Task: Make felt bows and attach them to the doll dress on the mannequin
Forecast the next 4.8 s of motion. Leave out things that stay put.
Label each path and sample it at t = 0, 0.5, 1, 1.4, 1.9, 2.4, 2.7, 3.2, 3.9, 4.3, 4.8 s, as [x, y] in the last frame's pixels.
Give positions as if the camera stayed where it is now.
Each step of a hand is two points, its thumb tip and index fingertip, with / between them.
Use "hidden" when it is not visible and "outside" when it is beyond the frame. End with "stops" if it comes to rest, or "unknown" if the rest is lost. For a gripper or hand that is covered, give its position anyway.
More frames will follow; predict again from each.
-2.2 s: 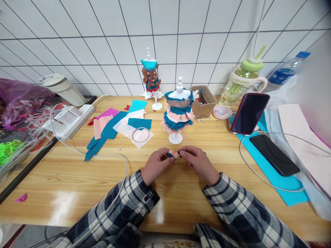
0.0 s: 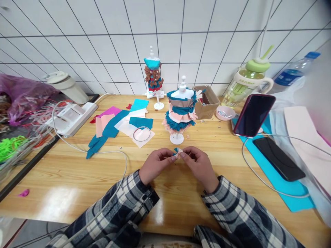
small teal and pink felt bow: [177, 152] [177, 151] [179, 153] [178, 155] [178, 156] [178, 156] [178, 157] [178, 156] [176, 154] [177, 155] [177, 163]
left hand: [178, 157]/[176, 158] [177, 156]/[174, 158] [175, 157]/[176, 151] [175, 156]/[174, 158] [174, 159]/[174, 160] [173, 159]/[173, 159] [174, 157]/[173, 159] [176, 158]/[174, 159] [176, 157]/[174, 159] [174, 157]/[174, 158] [169, 162]/[172, 162]
right hand: [181, 153]/[180, 155] [179, 155]/[179, 155] [180, 154]/[181, 155] [178, 157]/[179, 155] [177, 159]/[179, 155] [177, 160]/[178, 152] [177, 161]/[177, 152] [178, 159]/[178, 152] [180, 155]/[179, 155] [179, 157]/[181, 155] [184, 166]/[179, 167]

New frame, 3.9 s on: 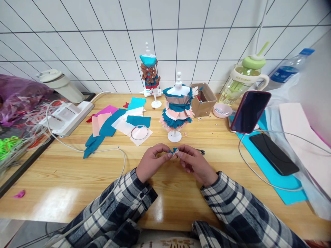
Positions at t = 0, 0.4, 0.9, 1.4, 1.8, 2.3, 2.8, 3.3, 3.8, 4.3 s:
small teal and pink felt bow: [174, 152] [174, 153] [174, 161] [184, 143] [180, 104] [186, 99] [186, 102] [176, 109] [212, 90] [183, 104]
mini mannequin in teal and pink ruffled dress: [177, 109] [177, 109] [177, 109] [177, 109] [175, 112] [178, 112] [178, 110] [172, 109] [159, 104] [175, 111]
left hand: [173, 154]/[172, 156] [172, 154]/[171, 155] [166, 160]/[170, 160] [165, 142]/[165, 134] [175, 131]/[181, 130] [174, 132]/[177, 135] [175, 130]/[179, 120] [171, 130]/[174, 133] [165, 128]/[170, 134] [172, 132]/[175, 136]
right hand: [177, 153]/[177, 152] [177, 154]/[178, 153] [181, 163]/[176, 165] [186, 145]/[186, 144] [180, 110]/[186, 105] [191, 103]/[201, 99] [191, 104]/[203, 100] [182, 110]/[195, 105] [215, 93]/[227, 91] [190, 106]/[204, 102]

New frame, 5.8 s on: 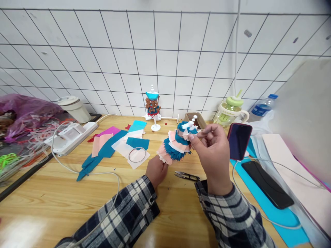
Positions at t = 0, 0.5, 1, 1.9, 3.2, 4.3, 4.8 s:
mini mannequin in teal and pink ruffled dress: [177, 143] [177, 142] [174, 141] [170, 139] [164, 129] stops
black-handled thread snips: [188, 176] [188, 176] [188, 176] [188, 176] [198, 171] [210, 168] [210, 168]
right hand: [191, 136]/[204, 134] [192, 138]/[200, 137] [191, 137]/[190, 134] [193, 141]/[197, 127] [201, 172]/[199, 171] unknown

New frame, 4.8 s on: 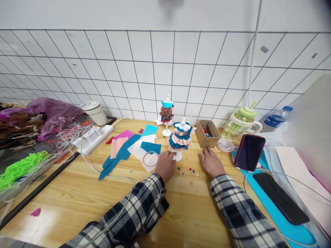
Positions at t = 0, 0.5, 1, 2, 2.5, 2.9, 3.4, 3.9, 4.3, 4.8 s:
bunch of tiny felt scraps: [185, 172] [183, 171] [183, 172] [183, 172] [183, 172] [181, 173] [188, 170] [195, 168] [207, 127] hidden
right hand: [200, 154]/[203, 150] [193, 172]/[190, 164] [203, 152]/[208, 149] [181, 174]/[178, 165] [187, 191]/[198, 174] [182, 183]/[186, 166] [184, 180]/[175, 175] [193, 165]/[190, 164] [206, 128]/[206, 127] unknown

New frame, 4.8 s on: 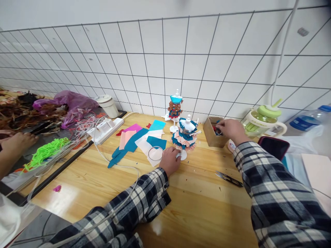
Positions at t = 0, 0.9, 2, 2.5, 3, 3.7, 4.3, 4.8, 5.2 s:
mini mannequin in teal and pink ruffled dress: [186, 136] [186, 136] [186, 136] [186, 136] [186, 135] [200, 133] stops
left hand: [180, 157]/[181, 152] [180, 157]/[181, 152] [181, 157]/[181, 152] [181, 158]/[180, 152] [181, 157]/[181, 152] [190, 158]/[190, 153] stops

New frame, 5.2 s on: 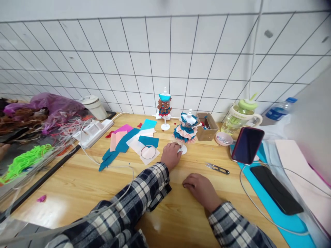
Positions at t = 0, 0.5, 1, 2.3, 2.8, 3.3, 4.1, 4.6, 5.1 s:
thin metal ring: [148, 152] [148, 152] [148, 152] [146, 151] [145, 158] [145, 164] stops
pale pink felt sheet: [144, 151] [144, 151] [144, 151] [140, 148] [140, 154] [141, 164] stops
left hand: [181, 152]/[182, 147] [180, 151]/[181, 146] [164, 162]/[166, 158] [155, 161]/[156, 158] [157, 165]/[159, 164] [174, 174]/[179, 169] [186, 187]/[191, 183] [180, 181]/[185, 174] [182, 182]/[185, 175]
right hand: [186, 183]/[183, 186] [184, 186]/[181, 188] [204, 151]/[200, 153] [220, 173]/[218, 173] unknown

